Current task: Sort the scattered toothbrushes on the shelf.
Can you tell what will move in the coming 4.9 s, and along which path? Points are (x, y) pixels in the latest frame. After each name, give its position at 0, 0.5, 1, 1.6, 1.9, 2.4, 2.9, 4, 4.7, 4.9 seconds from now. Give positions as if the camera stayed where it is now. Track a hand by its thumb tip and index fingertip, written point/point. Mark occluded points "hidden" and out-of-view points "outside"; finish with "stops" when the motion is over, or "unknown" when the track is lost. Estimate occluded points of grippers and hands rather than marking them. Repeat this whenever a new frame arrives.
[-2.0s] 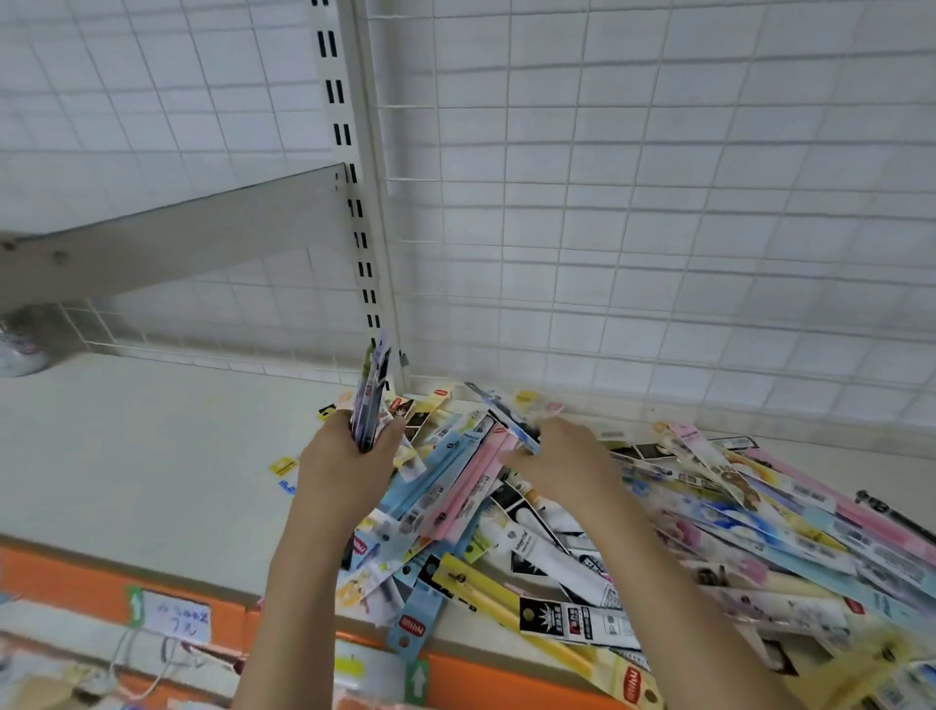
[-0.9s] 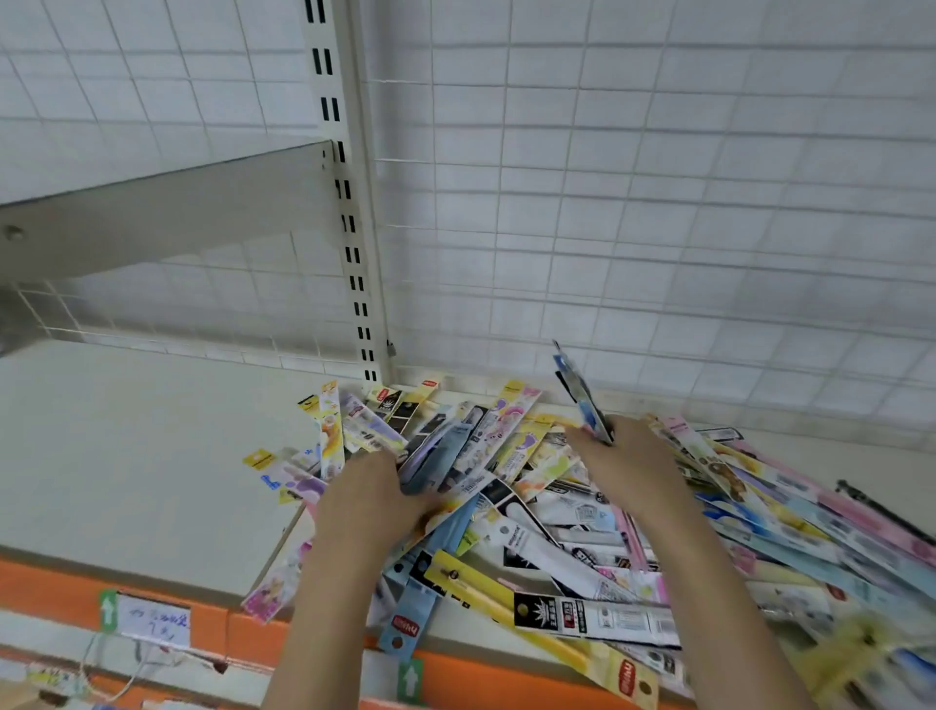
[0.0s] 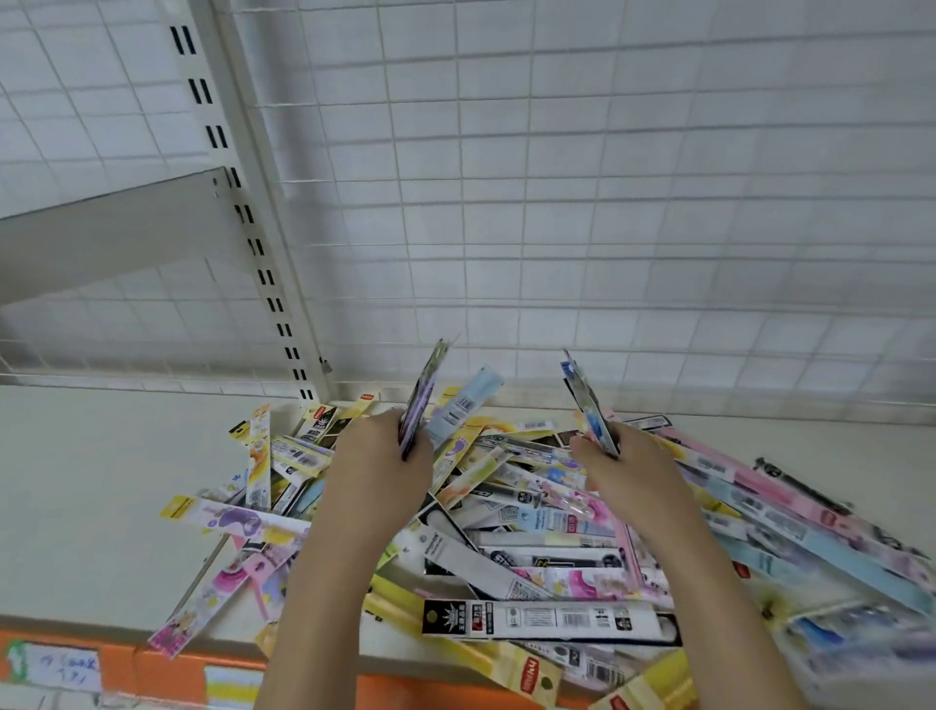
bunch of toothbrush packs, purple and black: (423, 400) (514, 397) (514, 400) (493, 415) (511, 428) (524, 448) (541, 450) (559, 437) (681, 532) (743, 596)
bunch of toothbrush packs, blue, pink and black: (589, 405) (661, 413) (607, 416) (599, 419) (637, 437) (670, 427) (740, 405) (812, 351) (845, 370) (869, 381)
yellow toothbrush pack: (651, 685) (651, 685) (651, 685) (651, 685) (651, 685) (651, 685) (651, 685) (651, 685) (651, 685) outside
left hand: (418, 420)/(403, 457) (523, 431)/(516, 446) (506, 438)/(526, 433) (495, 448)/(465, 389) (512, 459)/(477, 402) (525, 479)/(516, 446) (540, 484)/(530, 446) (554, 469)/(549, 443) (681, 569)/(649, 582) (772, 665)/(709, 641)
right hand: (574, 435)/(593, 462) (656, 448)/(663, 464) (620, 458)/(642, 467) (632, 456)/(635, 454) (661, 476)/(688, 484) (695, 453)/(696, 459) (723, 423)/(747, 448) (791, 356)/(794, 325) (841, 396)/(858, 330) (858, 416)/(896, 339)

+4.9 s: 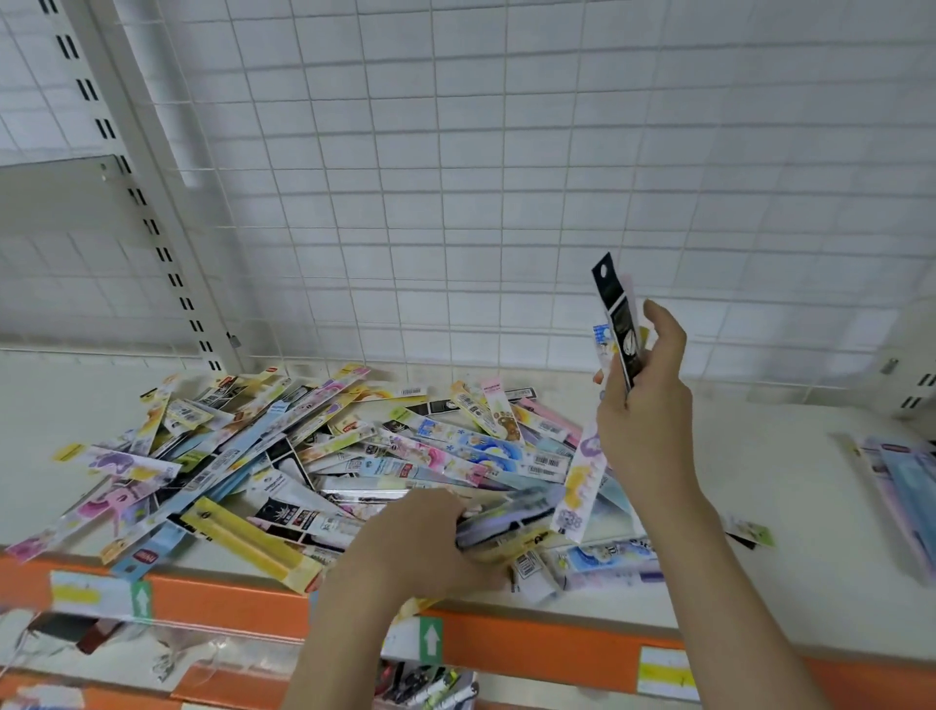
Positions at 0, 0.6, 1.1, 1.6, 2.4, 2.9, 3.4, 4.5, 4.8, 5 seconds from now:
bunch of toothbrush packs, purple and black: (505, 518) (450, 407) (433, 384) (449, 381) (340, 360) (312, 386) (355, 388) (451, 417) (459, 409) (448, 362)
bunch of toothbrush packs, blue, pink and black: (619, 337) (652, 326) (620, 324) (643, 339) (456, 418) (454, 431) (489, 395) (559, 395) (585, 390) (566, 388)
yellow toothbrush pack: (497, 549) (454, 512) (469, 467) (409, 371) hidden hidden hidden hidden hidden hidden
left hand: (513, 572)/(469, 554) (424, 436)/(422, 448) (439, 387)/(414, 439) (452, 401)/(444, 419) (351, 374)/(334, 396) (327, 405)/(304, 428) (362, 410)/(344, 430) (423, 452)/(418, 440) (431, 429)/(424, 431) (414, 379)/(411, 387)
right hand: (612, 367)/(637, 300) (642, 352)/(666, 291) (655, 360)/(657, 287) (635, 370)/(661, 325) (458, 457)/(489, 439) (471, 457)/(490, 448) (510, 422)/(519, 431) (562, 420)/(585, 432) (585, 417)/(605, 428) (571, 416)/(584, 429)

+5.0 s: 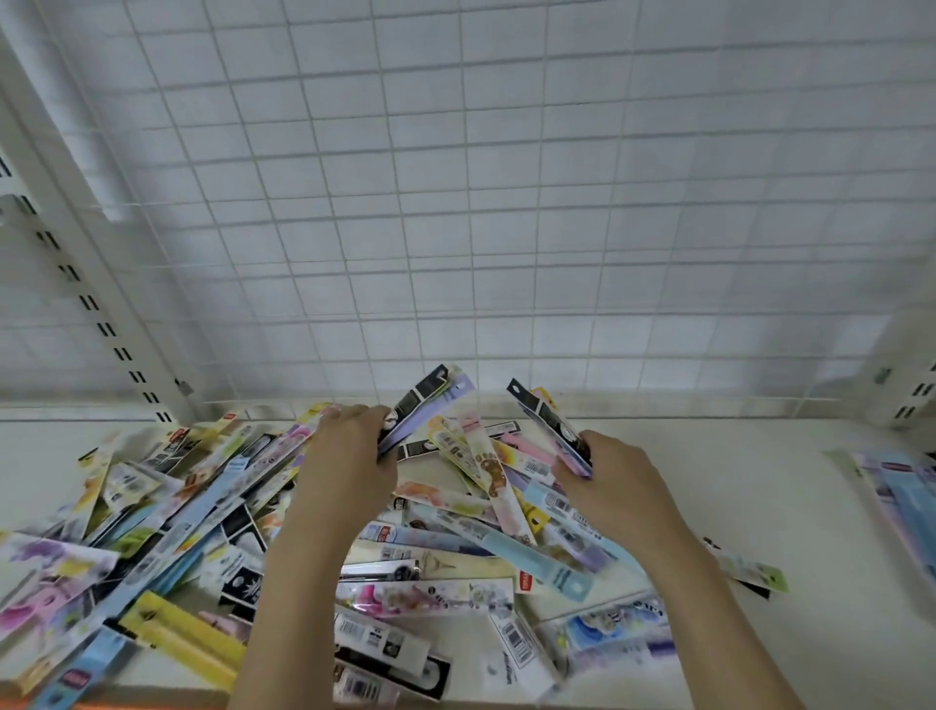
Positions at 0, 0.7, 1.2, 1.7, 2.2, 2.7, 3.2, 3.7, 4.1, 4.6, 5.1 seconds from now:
bunch of toothbrush packs, purple and black: (421, 411) (355, 433) (360, 450) (352, 452) (414, 440) (440, 438) (427, 420) (456, 399) (518, 446) (516, 442) (482, 399)
bunch of toothbrush packs, blue, pink and black: (553, 430) (500, 408) (477, 477) (510, 464) (605, 433) (641, 445) (628, 441) (688, 437) (711, 448) (690, 450) (634, 462)
left hand: (385, 433)/(381, 446) (359, 448)/(324, 473) (352, 466)/(325, 494) (346, 473)/(318, 499) (404, 459)/(382, 484) (449, 458)/(407, 459) (439, 458)/(428, 462) (473, 411)/(482, 419) (491, 485)/(485, 468) (504, 466)/(478, 457) (474, 417)/(467, 426)
right hand: (560, 461)/(576, 477) (508, 453)/(528, 462) (477, 526)/(502, 519) (505, 508)/(536, 506) (558, 473)/(563, 480) (583, 454)/(575, 463) (590, 478)/(605, 496) (666, 459)/(672, 485) (700, 484)/(694, 477) (672, 499)/(710, 506) (642, 505)/(644, 505)

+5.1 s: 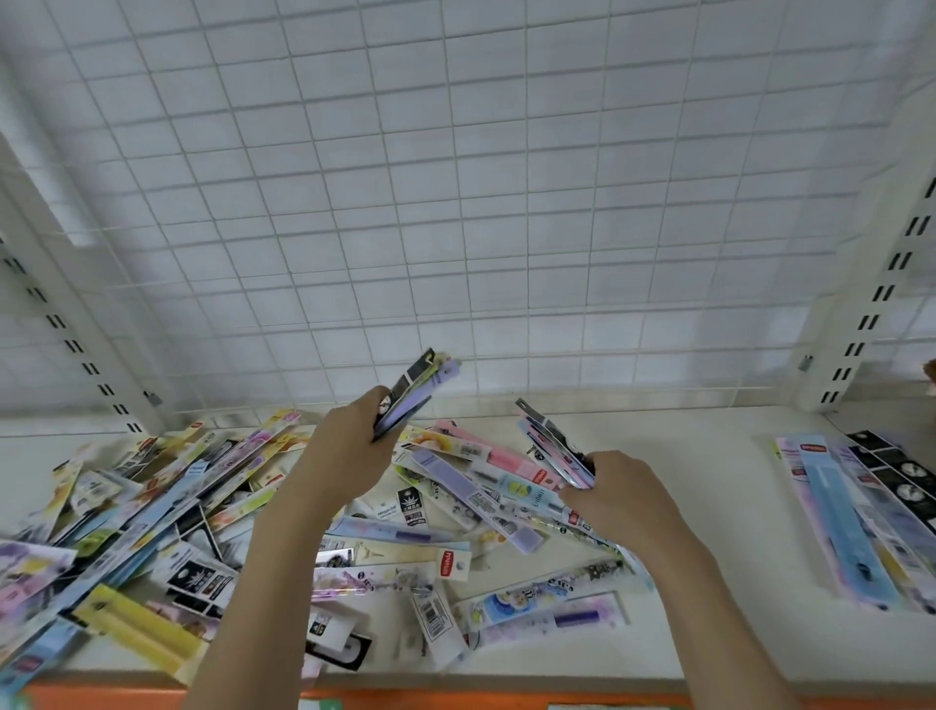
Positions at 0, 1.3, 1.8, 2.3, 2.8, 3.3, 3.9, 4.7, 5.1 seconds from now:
bunch of toothbrush packs, purple and black: (409, 395) (391, 397) (424, 405) (377, 412) (435, 400) (510, 422) (649, 378) (777, 472) (774, 503)
bunch of toothbrush packs, blue, pink and black: (560, 451) (622, 409) (640, 428) (627, 434) (703, 377) (706, 385) (737, 388) (829, 450) (826, 470)
left hand: (402, 413)/(395, 421) (409, 416)/(382, 447) (440, 417)/(404, 434) (405, 424)/(397, 434) (456, 378)/(462, 395) (538, 411)/(533, 431) (678, 378)/(666, 371) (822, 473)/(744, 460) (768, 483)/(775, 487)
right hand: (566, 490)/(570, 491) (582, 423)/(594, 448) (620, 451)/(627, 439) (613, 456)/(635, 463) (678, 395)/(683, 402) (680, 418)/(705, 408) (721, 426)/(744, 421) (834, 476)/(881, 449) (827, 459)/(877, 462)

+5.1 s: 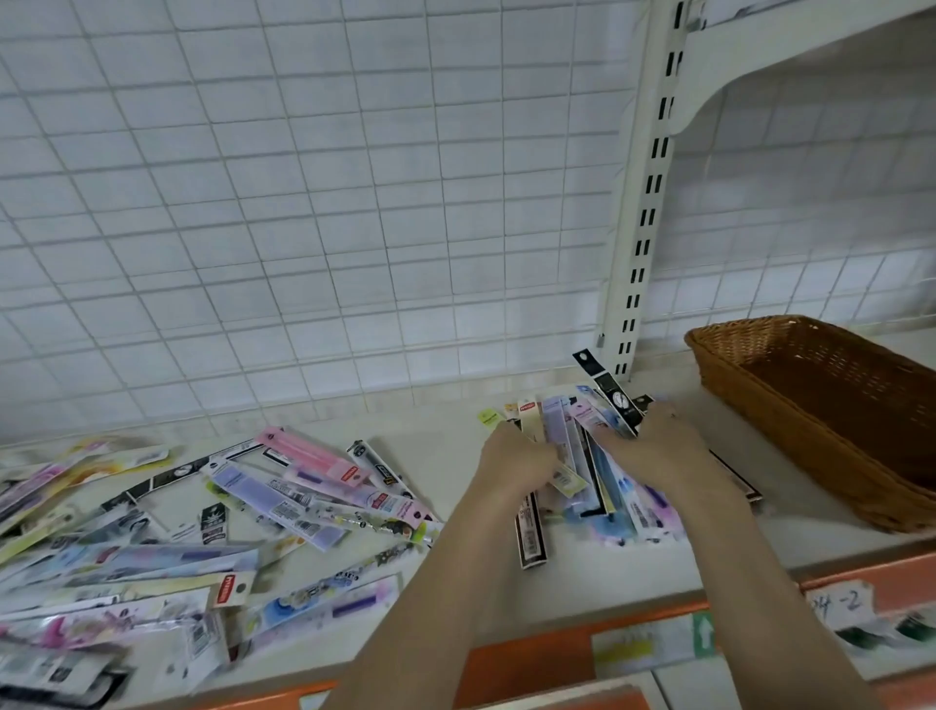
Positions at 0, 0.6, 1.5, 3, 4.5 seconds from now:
bunch of toothbrush packs, purple and black: (538, 466) (533, 462) (519, 465) stops
bunch of toothbrush packs, blue, pink and black: (622, 432) (595, 439) (623, 449) stops
pink toothbrush pack: (317, 458) (317, 458) (317, 458) (280, 397) (349, 428)
lavender toothbrush pack: (273, 505) (273, 505) (273, 505) (273, 505) (165, 456)
left hand: (544, 449)/(551, 452) (523, 470)/(498, 458) (315, 473)/(318, 463) (226, 486)/(236, 486) (183, 455)/(194, 474)
right hand: (588, 421)/(637, 419) (585, 444)/(586, 422) (458, 468)/(452, 462) (323, 390)/(322, 401) (357, 454)/(364, 466)

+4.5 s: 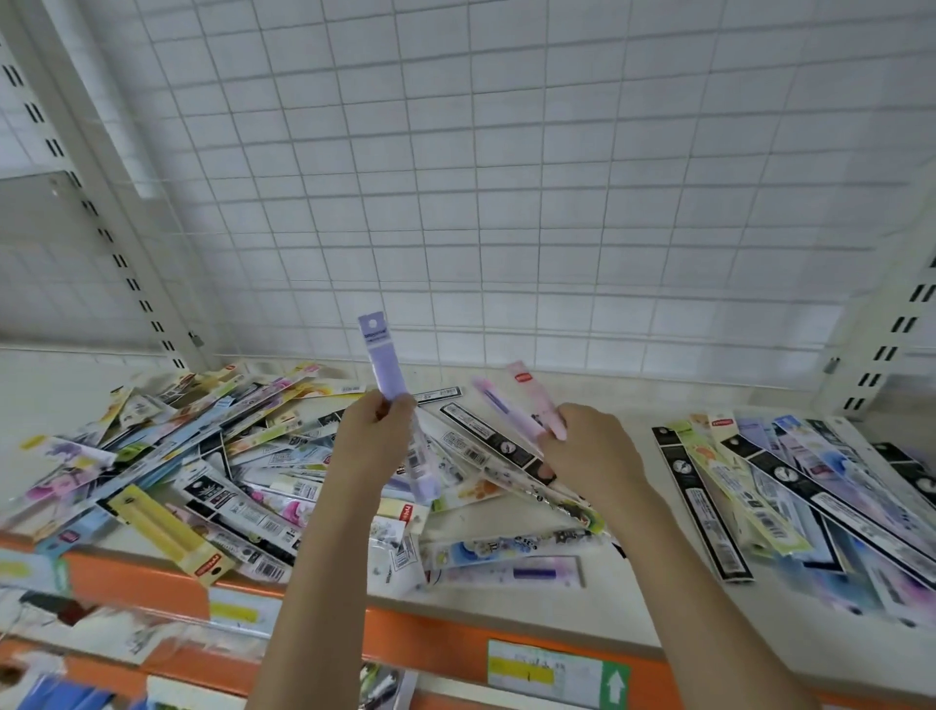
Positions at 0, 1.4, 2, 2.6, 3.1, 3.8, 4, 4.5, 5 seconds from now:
pink toothbrush pack: (538, 403) (711, 445) (578, 402) (589, 372) (491, 380) (456, 356) (438, 356) (431, 373) (431, 399)
lavender toothbrush pack: (393, 392) (568, 431) (401, 407) (415, 384) (325, 364) (277, 375) (260, 376) (283, 385) (293, 409)
black and white toothbrush pack: (576, 465) (576, 465) (576, 465) (551, 406) (493, 374) (453, 347) (432, 350) (425, 371) hidden
black-edged toothbrush pack: (497, 442) (497, 442) (497, 442) (497, 442) (497, 442) (444, 390) (438, 424) (472, 439) (489, 464)
left hand: (405, 394)/(411, 413) (517, 434)/(521, 437) (409, 414)/(389, 442) (413, 402)/(388, 434) (344, 391)/(315, 417) (317, 403)/(275, 419) (304, 406)/(262, 422) (320, 412)/(282, 433) (311, 436)/(281, 461)
right hand: (541, 430)/(544, 443) (702, 444)/(697, 468) (567, 417)/(580, 439) (583, 395)/(578, 412) (508, 417)/(513, 412) (459, 383)/(463, 400) (438, 384)/(452, 403) (448, 412)/(457, 418) (447, 434)/(459, 436)

